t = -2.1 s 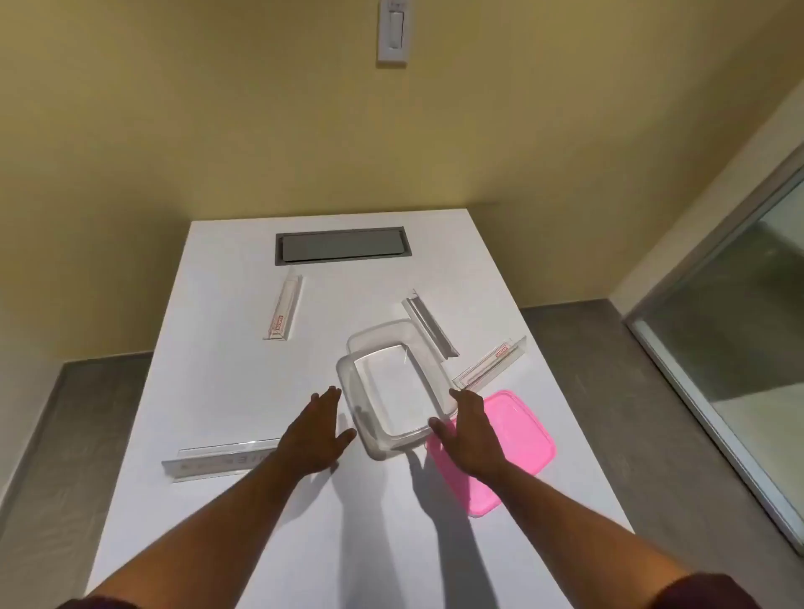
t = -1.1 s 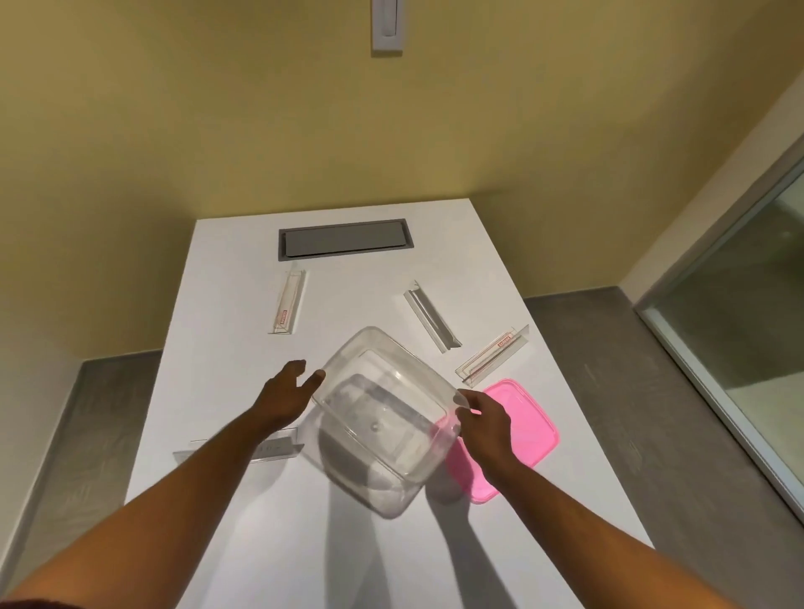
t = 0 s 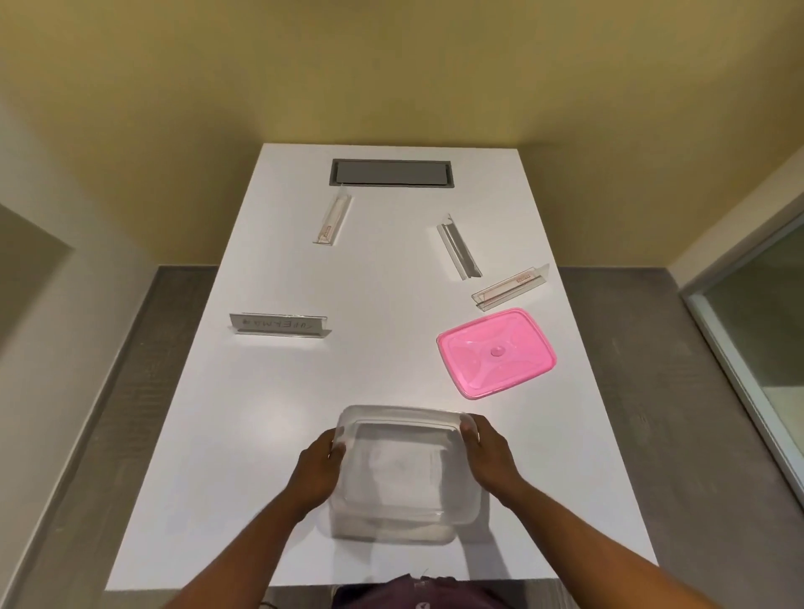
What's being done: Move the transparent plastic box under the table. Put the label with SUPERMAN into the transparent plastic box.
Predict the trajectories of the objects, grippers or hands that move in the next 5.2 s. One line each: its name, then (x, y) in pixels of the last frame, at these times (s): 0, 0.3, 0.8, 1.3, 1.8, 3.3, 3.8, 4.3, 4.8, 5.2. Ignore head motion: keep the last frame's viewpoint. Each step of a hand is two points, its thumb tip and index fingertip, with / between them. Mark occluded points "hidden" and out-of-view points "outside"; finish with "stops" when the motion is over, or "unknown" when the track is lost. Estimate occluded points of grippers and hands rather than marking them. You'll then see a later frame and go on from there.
SUPERMAN label holder: (279, 325) (279, 325) (279, 325) (279, 325) (279, 325) (326, 330) (370, 338) (412, 397) (407, 462) (406, 496)
left hand: (342, 440)/(347, 432) (345, 452)/(349, 441) (345, 457)/(348, 452) (320, 432)/(314, 435) (240, 350)/(233, 352) (282, 323)/(265, 307) (369, 345)/(363, 333) (389, 404)/(396, 370) (380, 465)/(394, 434) (364, 497)/(373, 494)
right hand: (467, 420)/(459, 420) (469, 426)/(463, 424) (463, 433)/(464, 425) (439, 391)/(449, 383) (334, 354)/(349, 345) (365, 348)/(361, 340) (390, 385)/(390, 375) (435, 391)/(439, 345) (436, 463)/(418, 438) (436, 491)/(415, 473)

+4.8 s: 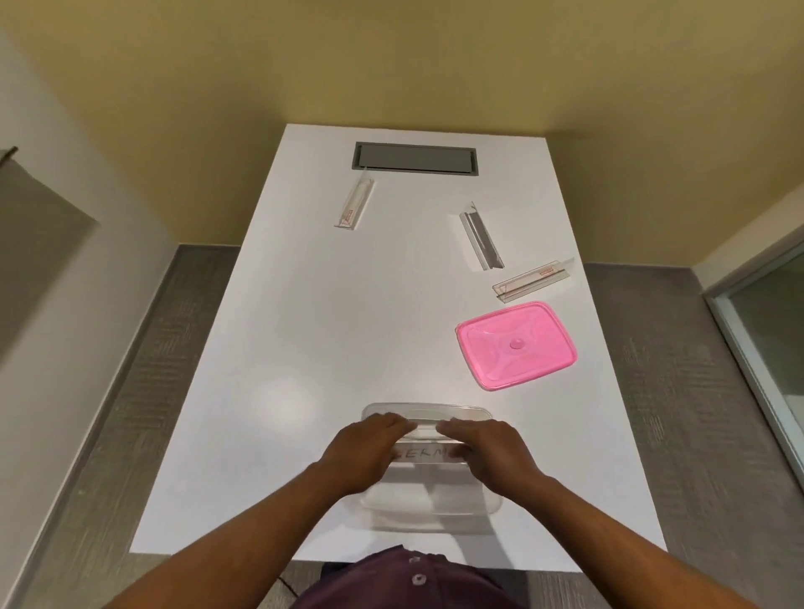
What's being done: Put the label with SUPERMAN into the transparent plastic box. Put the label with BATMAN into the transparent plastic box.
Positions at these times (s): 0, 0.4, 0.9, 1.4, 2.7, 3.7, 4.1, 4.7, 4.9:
SUPERMAN label holder: (425, 448) (423, 483) (421, 488) (421, 488) hidden hidden (421, 488) stops
BATMAN label holder: (533, 280) (533, 280) (533, 280) (533, 280) (534, 273) (458, 307) (437, 354) (426, 424) (419, 440)
left hand: (398, 450)/(412, 420) (380, 480)/(388, 477) (383, 479)/(393, 470) (404, 481)/(410, 458) (407, 351)/(394, 321) (459, 305)/(453, 305) (405, 330)/(408, 353) (401, 429)/(396, 393) (392, 447)/(390, 410)
right hand: (454, 451)/(437, 426) (451, 479)/(431, 460) (442, 491)/(433, 466) (428, 479)/(430, 453) (532, 286)/(515, 279) (464, 298)/(453, 280) (460, 375)/(454, 337) (453, 432)/(442, 396) (447, 446)/(434, 413)

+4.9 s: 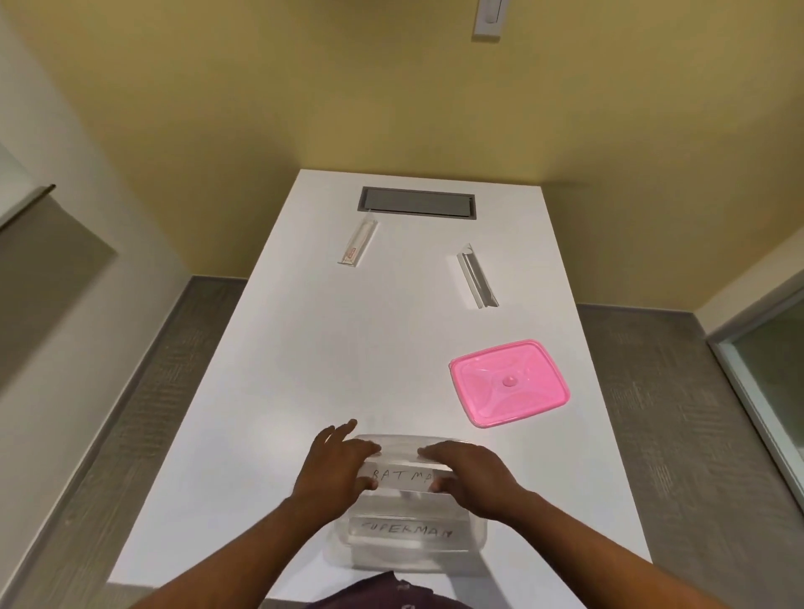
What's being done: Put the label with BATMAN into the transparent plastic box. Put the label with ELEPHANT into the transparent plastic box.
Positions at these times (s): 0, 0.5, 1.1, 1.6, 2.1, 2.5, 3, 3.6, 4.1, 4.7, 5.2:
ELEPHANT label holder: (358, 240) (358, 240) (358, 240) (358, 240) (358, 240) (358, 240) (358, 240) (362, 249) (374, 319) (382, 367) (400, 405)
left hand: (378, 480)/(378, 443) (354, 481)/(368, 463) (342, 494)/(360, 464) (370, 476)/(378, 451) (353, 399)/(357, 398) (311, 366)/(304, 342) (305, 360)/(299, 336) (306, 360)/(299, 335) (314, 331)/(297, 305) (366, 372)/(375, 371) (391, 405)/(395, 391)
right hand: (432, 482)/(421, 447) (437, 490)/(417, 462) (434, 484)/(416, 459) (412, 476)/(417, 454) (394, 374)/(395, 381) (370, 302)/(370, 307) (340, 251)/(357, 254) (367, 261)/(359, 261) (411, 321)/(393, 323) (410, 332)/(397, 339) (416, 433)/(412, 399)

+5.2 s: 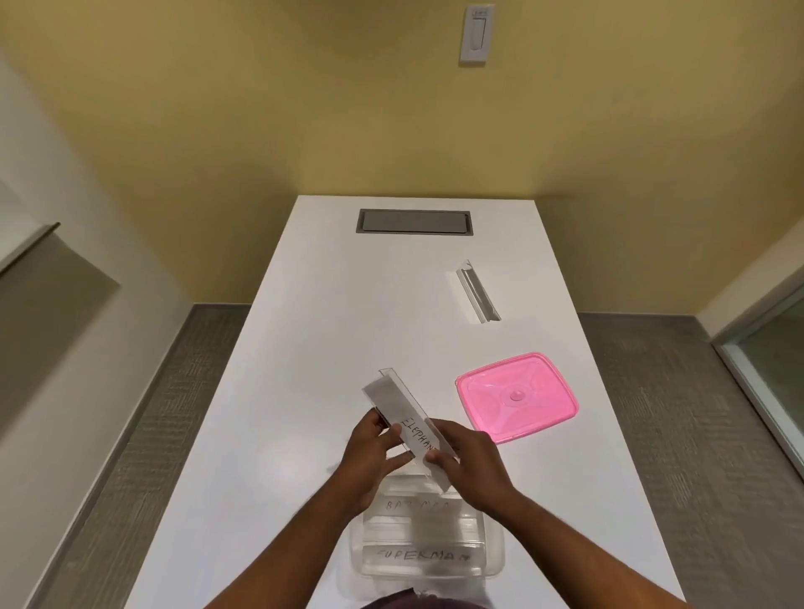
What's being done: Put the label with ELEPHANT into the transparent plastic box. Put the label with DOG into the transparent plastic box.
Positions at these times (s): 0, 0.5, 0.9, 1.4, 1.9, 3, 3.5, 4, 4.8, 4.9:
ELEPHANT label holder: (410, 426) (424, 490) (419, 499) (418, 501) (427, 502) stops
DOG label holder: (479, 293) (479, 293) (479, 293) (479, 293) (479, 293) (477, 292) (474, 295) (430, 314) (421, 451) (422, 468)
left hand: (401, 426)/(404, 412) (391, 491)/(402, 464) (376, 487)/(397, 472) (373, 489)/(394, 481) (403, 458)/(409, 458) (368, 393)/(363, 368) (378, 385)/(365, 361) (443, 334)/(412, 310) (414, 469)/(410, 431) (412, 481)/(411, 449)
right hand: (427, 454)/(421, 419) (462, 497)/(439, 468) (455, 497)/(436, 483) (453, 500)/(436, 483) (438, 435)/(440, 441) (486, 310)/(495, 310) (486, 311)/(479, 316) (444, 346)/(441, 348) (445, 453)/(434, 407) (451, 467)/(436, 424)

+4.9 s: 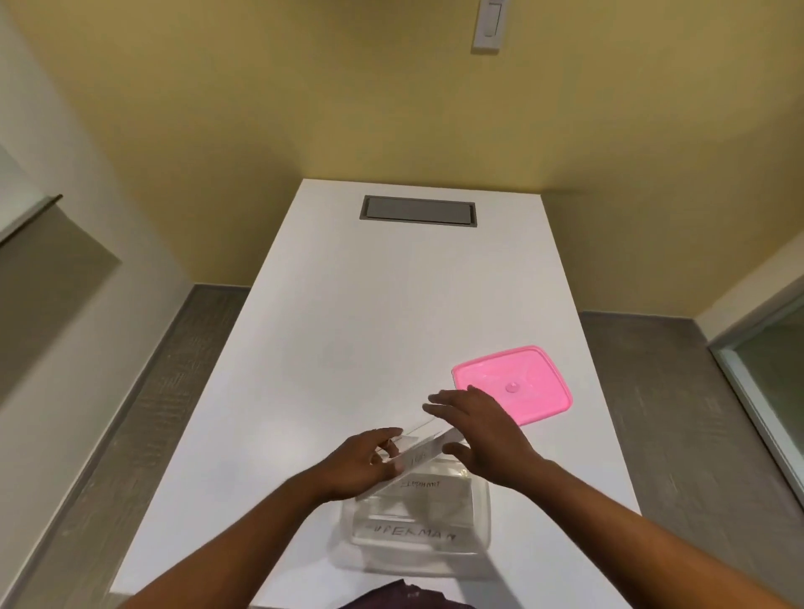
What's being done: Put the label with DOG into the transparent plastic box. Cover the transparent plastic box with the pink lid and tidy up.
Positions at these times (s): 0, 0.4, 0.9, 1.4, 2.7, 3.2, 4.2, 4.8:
DOG label holder: (415, 452) (405, 494) (411, 520) (410, 522) (412, 532) stops
pink plastic lid: (511, 387) (511, 387) (511, 387) (511, 387) (511, 387) (509, 388) (504, 370) (443, 355)
left hand: (404, 463)/(405, 433) (377, 490)/(380, 466) (376, 507)/(381, 494) (374, 508)/(384, 493) (443, 394)/(447, 394) (482, 391)/(461, 387) (463, 356)/(454, 346) (397, 368)/(396, 375)
right hand: (444, 451)/(431, 409) (440, 491)/(434, 471) (445, 522)/(440, 496) (452, 515)/(439, 498) (541, 406)/(550, 399) (548, 396)/(558, 389) (500, 402)/(495, 369) (452, 364)/(454, 343)

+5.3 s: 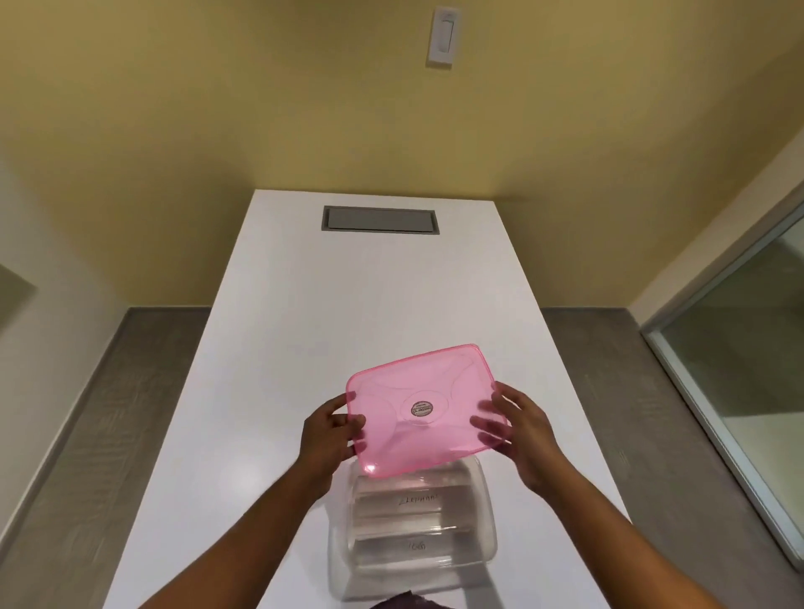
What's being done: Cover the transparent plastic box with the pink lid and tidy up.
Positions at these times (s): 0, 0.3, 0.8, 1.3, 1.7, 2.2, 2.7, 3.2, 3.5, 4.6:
pink plastic lid: (422, 409) (419, 458) (415, 510) (419, 520) stops
left hand: (365, 422)/(357, 398) (356, 455)/(348, 435) (353, 499)/(340, 480) (357, 508)/(345, 490) (351, 482)/(348, 483) (352, 471)/(352, 480) (350, 464)/(352, 484) (351, 463)/(353, 484) (351, 464)/(352, 486) (423, 519)/(402, 461)
right hand: (494, 396)/(493, 387) (487, 453)/(487, 443) (482, 508)/(487, 487) (488, 516)/(493, 493) (494, 515)/(491, 494) (481, 469)/(483, 491) (480, 470)/(487, 491) (480, 467)/(486, 489) (469, 439)/(476, 461) (429, 512)/(442, 459)

